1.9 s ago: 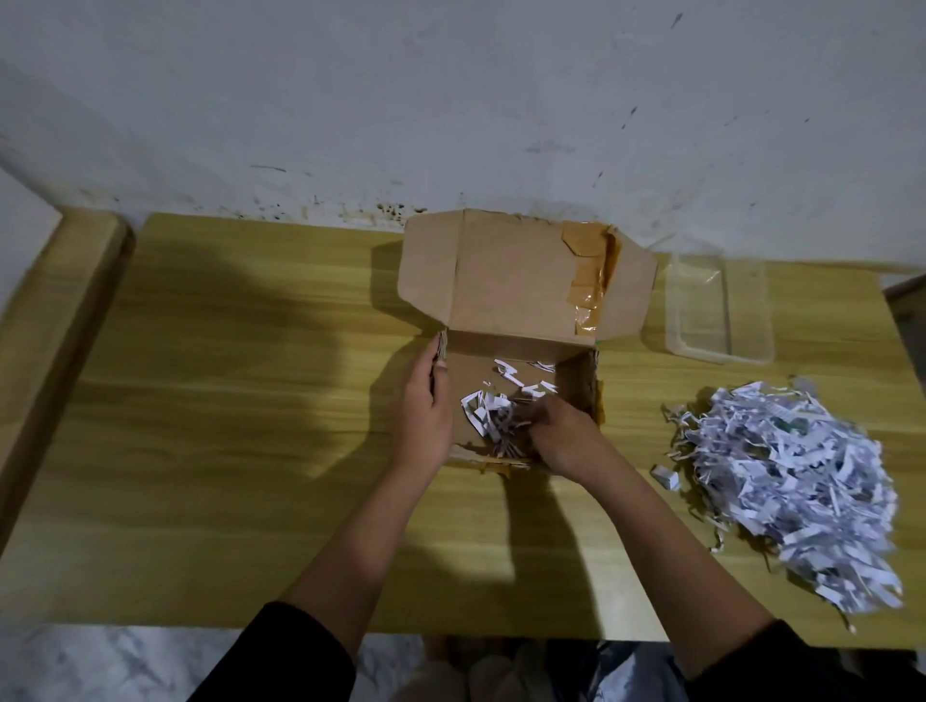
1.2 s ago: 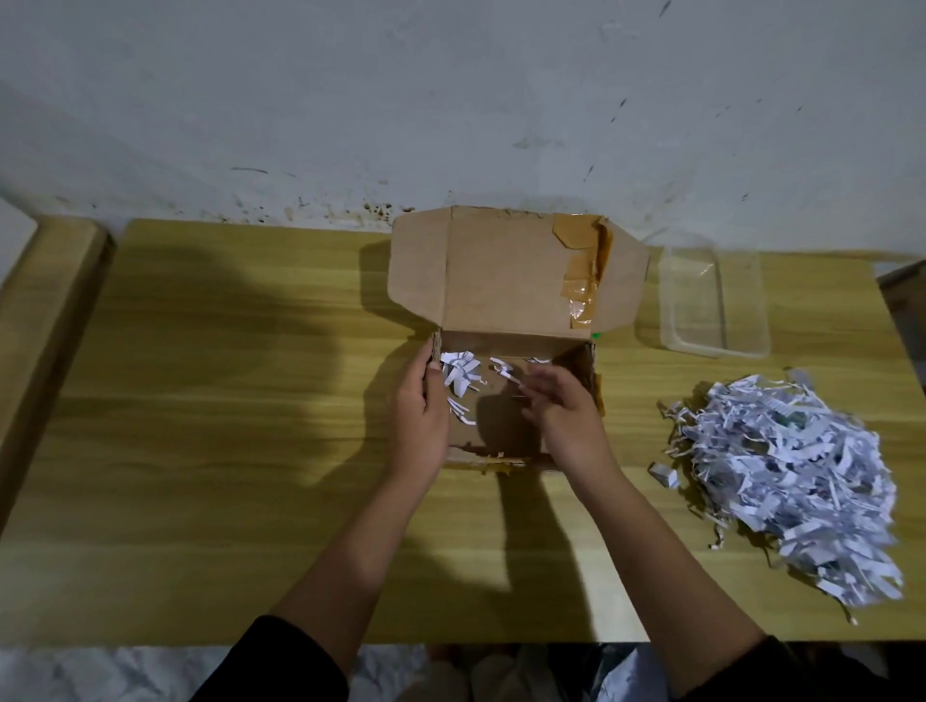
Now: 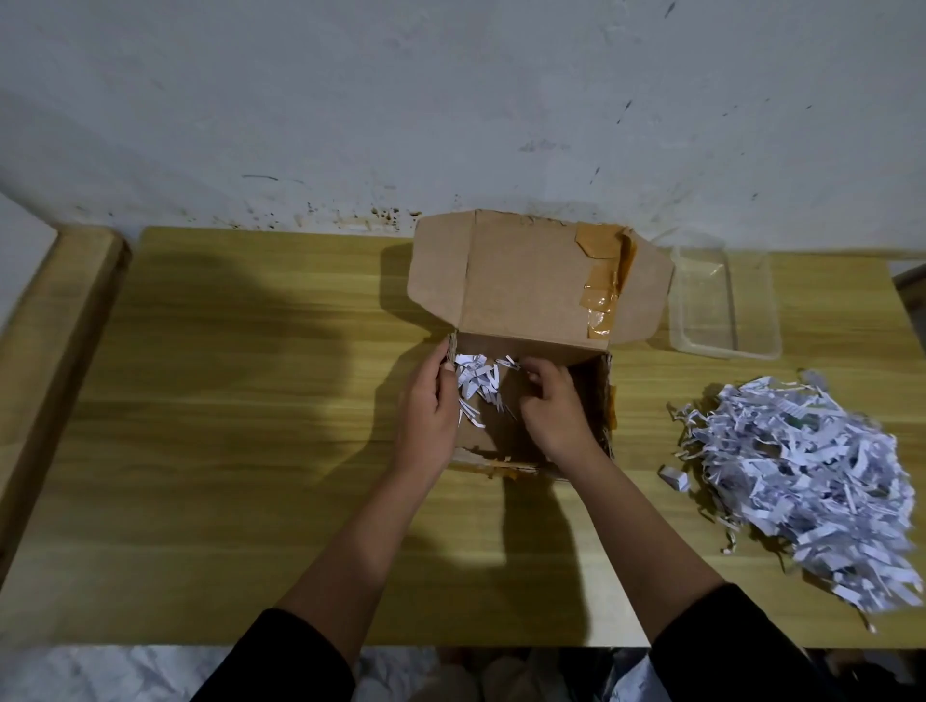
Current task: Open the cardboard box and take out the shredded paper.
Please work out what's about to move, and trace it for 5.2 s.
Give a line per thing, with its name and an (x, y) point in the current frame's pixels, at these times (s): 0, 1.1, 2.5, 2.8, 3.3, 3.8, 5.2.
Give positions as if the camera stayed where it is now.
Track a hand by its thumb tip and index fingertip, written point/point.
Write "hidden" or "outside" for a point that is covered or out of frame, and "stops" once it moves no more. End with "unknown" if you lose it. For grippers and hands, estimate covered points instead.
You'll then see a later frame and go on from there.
brown cardboard box: (531, 365) (522, 361) (554, 366) (570, 366) (596, 365) (593, 364) (583, 366)
small handful of shredded paper: (480, 382) (462, 378) (491, 382) (512, 390) (537, 387) (543, 403) (562, 388)
left hand: (448, 365)/(450, 337) (432, 364)/(440, 341) (474, 366)/(476, 337) (491, 366)/(489, 337) (522, 365)/(520, 336) (521, 365)/(519, 337) (517, 372)/(513, 342)
right hand: (522, 397)/(515, 365) (476, 431)/(449, 428) (477, 403)/(476, 369) (496, 406)/(497, 384) (522, 403)/(520, 361) (538, 417)/(521, 406) (556, 389)/(546, 378)

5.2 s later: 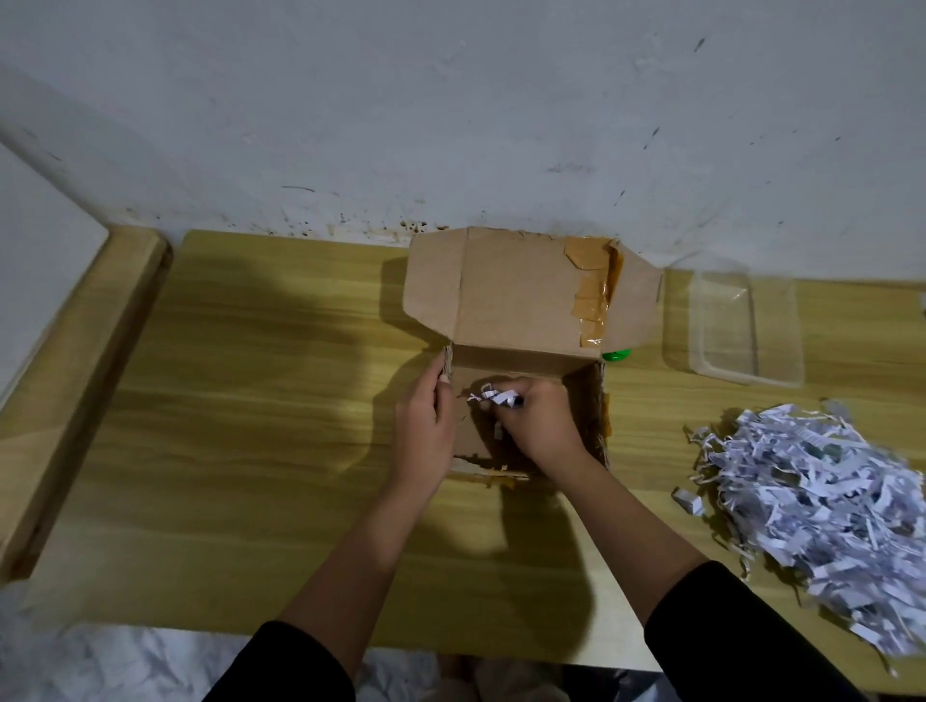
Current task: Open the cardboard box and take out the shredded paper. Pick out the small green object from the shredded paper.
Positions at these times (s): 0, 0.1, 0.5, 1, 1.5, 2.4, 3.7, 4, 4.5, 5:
brown cardboard box: (525, 376) (524, 379) (517, 380) (401, 401) stops
small handful of shredded paper: (498, 398) (500, 392) (606, 379) (914, 467) (919, 517) hidden hidden hidden hidden hidden
large heap of shredded paper: (819, 510) (819, 510) (819, 510) (819, 510) (824, 514) (800, 506) (654, 512) (651, 510) (640, 510) (640, 510)
green tubes bundled with small brown box: hidden hidden hidden hidden hidden (827, 477) hidden hidden (735, 475) (730, 467)
left hand: (444, 377)/(445, 346) (443, 378)/(445, 346) (443, 379)/(443, 357) (729, 417)/(744, 397) (782, 483)/(786, 445) (833, 524)/(775, 435) (624, 507)/(612, 444) (618, 510)/(605, 446) stops
right hand: (489, 399)/(483, 387) (489, 392)/(488, 378) (586, 372)/(590, 370) (879, 459)/(890, 436) (889, 520)/(906, 488) (883, 541)/(907, 495) (649, 514)/(638, 475) (642, 507)/(634, 489) (744, 478)/(761, 453) (792, 482)/(794, 473)

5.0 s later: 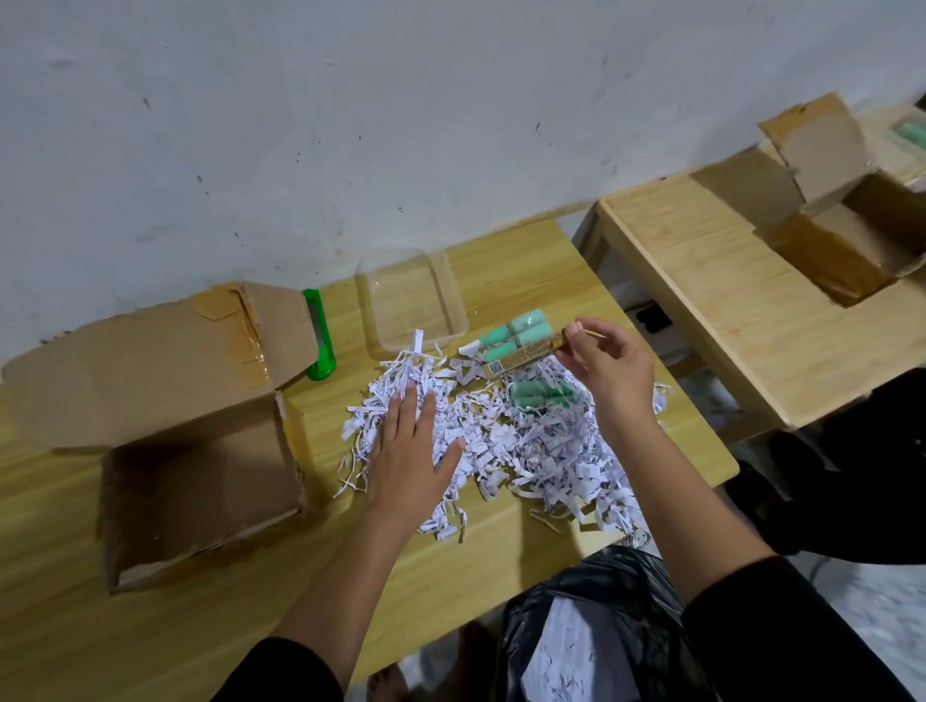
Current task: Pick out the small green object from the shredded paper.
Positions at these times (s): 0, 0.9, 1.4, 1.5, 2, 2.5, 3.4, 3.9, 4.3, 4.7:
green tubes bundled with small brown box: (518, 343) (492, 365) (498, 305) (518, 268) (504, 249) (506, 272) (519, 247) (490, 277) (498, 281) (498, 281)
pair of mint green tubes: (540, 394) (540, 394) (540, 394) (540, 394) (540, 394) (540, 394) (540, 394) (540, 394) (531, 406) (520, 389)
left hand: (458, 432)/(425, 384) (459, 433)/(426, 384) (460, 432)/(427, 383) (461, 431)/(428, 382) (465, 427)/(433, 387) (468, 404)/(438, 377) (446, 399)/(447, 397) (456, 410)/(461, 403) (458, 413)/(462, 406) (459, 422)/(462, 413)
right hand: (569, 331)/(571, 324) (503, 376)/(498, 345) (505, 318)/(507, 288) (521, 275)/(522, 247) (500, 254)/(509, 241) (508, 277)/(516, 281) (517, 262)/(523, 245) (497, 292)/(499, 263) (541, 414)/(528, 393) (522, 408)/(517, 366)

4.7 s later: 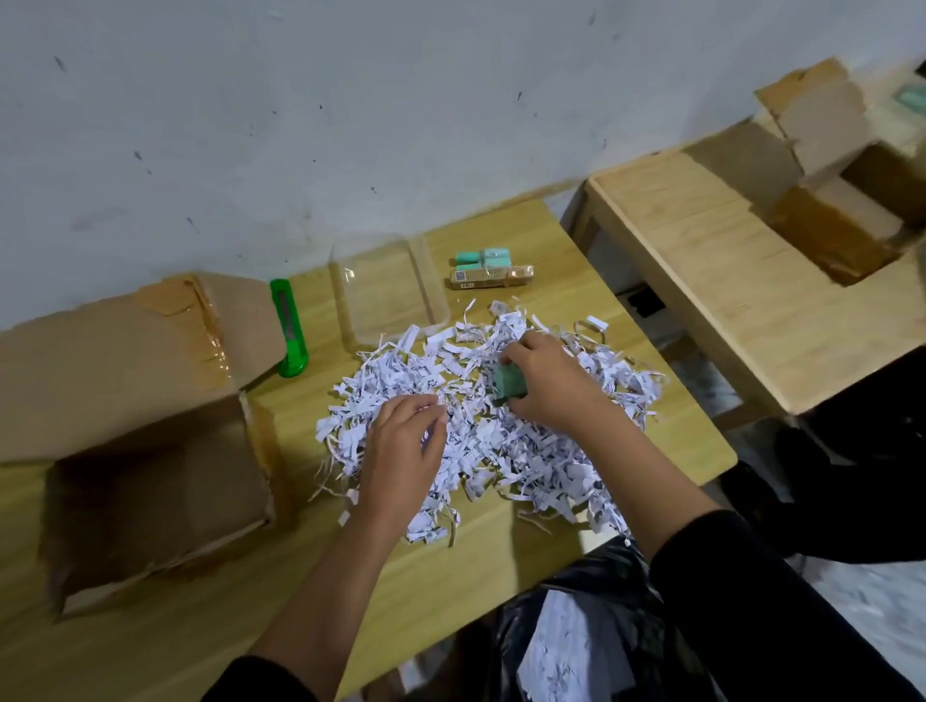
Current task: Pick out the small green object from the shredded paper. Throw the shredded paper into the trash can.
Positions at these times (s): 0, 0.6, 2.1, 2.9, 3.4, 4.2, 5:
large heap of shredded paper: (485, 423) (485, 423) (487, 432) (505, 438) (501, 415) (490, 415) (849, 550)
pair of mint green tubes: (509, 379) (548, 291) (531, 252) stops
left hand: (440, 419)/(445, 409) (443, 415)/(447, 410) (402, 399)/(367, 372) (467, 525)/(404, 391) (518, 494)/(480, 375) (472, 460)/(487, 386) outside
right hand: (509, 402)/(503, 357) (538, 309)/(551, 273) (459, 319)/(454, 311) (592, 516)/(625, 364) (522, 493)/(541, 350) (524, 467)/(511, 392) outside

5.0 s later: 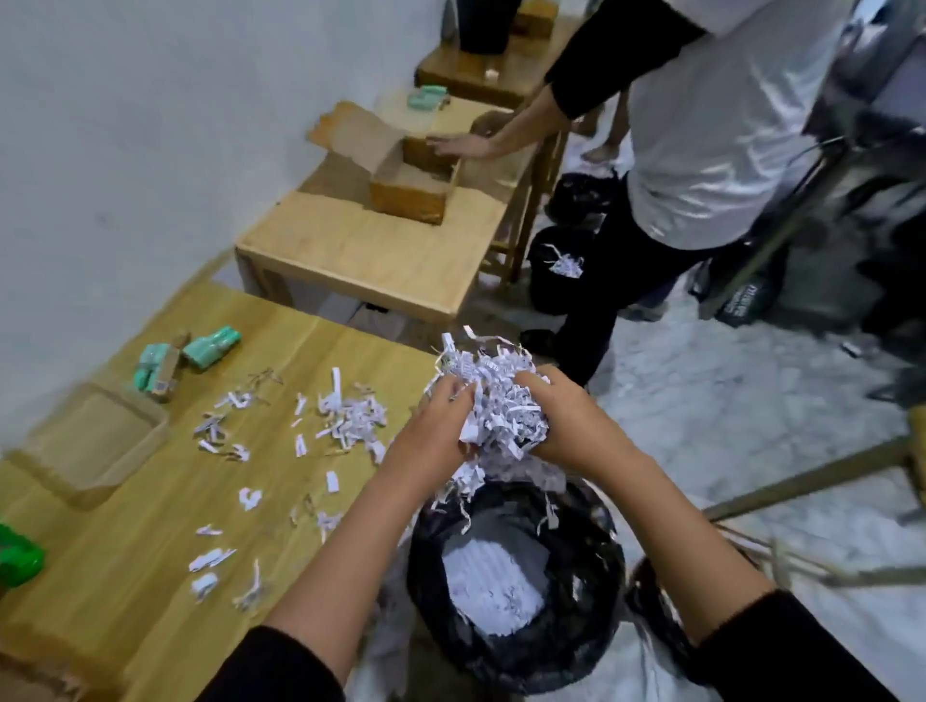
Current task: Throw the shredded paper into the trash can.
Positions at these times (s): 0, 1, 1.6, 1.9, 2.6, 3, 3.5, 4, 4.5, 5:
large heap of shredded paper: (492, 408) (523, 573) (484, 585) stops
small bunch of paper scraps: (326, 434) (326, 434) (326, 434) (326, 434) (304, 448) (282, 452) (286, 453) (285, 452) (267, 446) (274, 430)
left hand: (478, 448)/(476, 393) (536, 561)/(533, 521) (426, 427)/(414, 403) (190, 537)/(172, 521) (182, 574)/(151, 555) (136, 582)/(129, 554) (119, 590)/(108, 564) (134, 574)/(113, 548) (159, 539)/(134, 517) (247, 479)/(182, 453)
right hand: (500, 433)/(499, 386) (552, 580)/(551, 527) (477, 471)/(481, 427) (387, 468)/(408, 431) (269, 529)/(326, 470) (199, 554)/(245, 478) (174, 554)/(169, 516) (263, 484)/(274, 431) (239, 479)/(263, 421) (271, 478)/(300, 383)

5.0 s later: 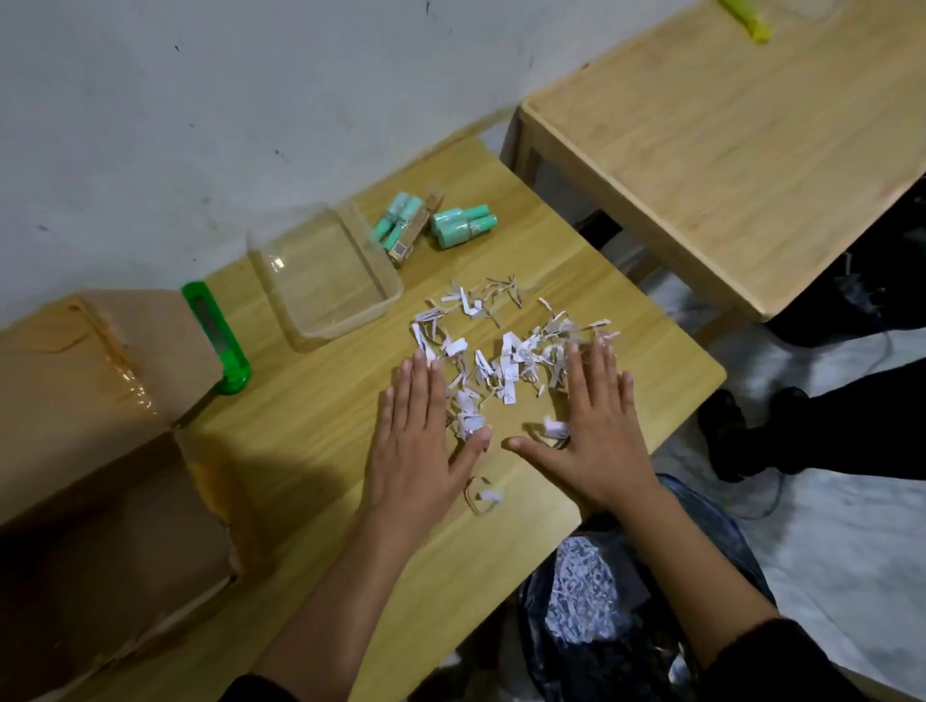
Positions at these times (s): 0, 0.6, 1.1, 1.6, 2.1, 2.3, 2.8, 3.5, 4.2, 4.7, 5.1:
small bunch of paper scraps: (499, 362) (502, 338) (502, 339) (485, 346) (506, 393) (498, 417) (519, 415) (525, 377) (515, 368) (502, 354) (500, 386)
left hand: (484, 425)/(429, 358) (474, 353)/(418, 308) (481, 375)/(464, 328) (381, 404)/(364, 372) (386, 411)/(367, 373) (385, 416)/(372, 376) (464, 423)/(459, 372) (512, 392)/(508, 342) (525, 417)/(485, 311) (500, 375)/(482, 314) (481, 393)/(479, 364)
right hand: (508, 438)/(576, 340) (540, 395)/(599, 299) (534, 347)/(559, 292) (489, 293)/(488, 270) (444, 403)/(436, 379) (462, 494)/(482, 378) (491, 502)/(569, 367) (510, 439)/(530, 297) (524, 445)/(531, 298) (506, 393)/(499, 292) (500, 400)/(500, 356)

